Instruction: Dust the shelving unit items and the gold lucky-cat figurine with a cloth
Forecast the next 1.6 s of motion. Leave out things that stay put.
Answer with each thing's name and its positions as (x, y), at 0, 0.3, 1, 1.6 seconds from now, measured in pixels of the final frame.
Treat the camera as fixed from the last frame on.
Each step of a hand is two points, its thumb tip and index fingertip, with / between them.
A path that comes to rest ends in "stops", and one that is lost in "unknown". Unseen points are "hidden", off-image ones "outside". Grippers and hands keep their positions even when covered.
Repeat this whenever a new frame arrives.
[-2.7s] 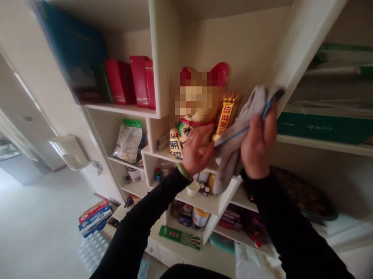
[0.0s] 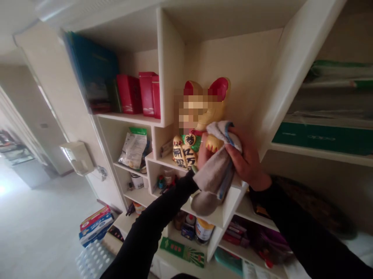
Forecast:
grey cloth with blue trim: (216, 167) (223, 177) (234, 178) (228, 171)
gold lucky-cat figurine: hidden (204, 123) (208, 122) (213, 124)
right hand: (225, 143)/(218, 128) (235, 150)/(232, 138) (230, 138)/(220, 131) (232, 129)/(222, 121)

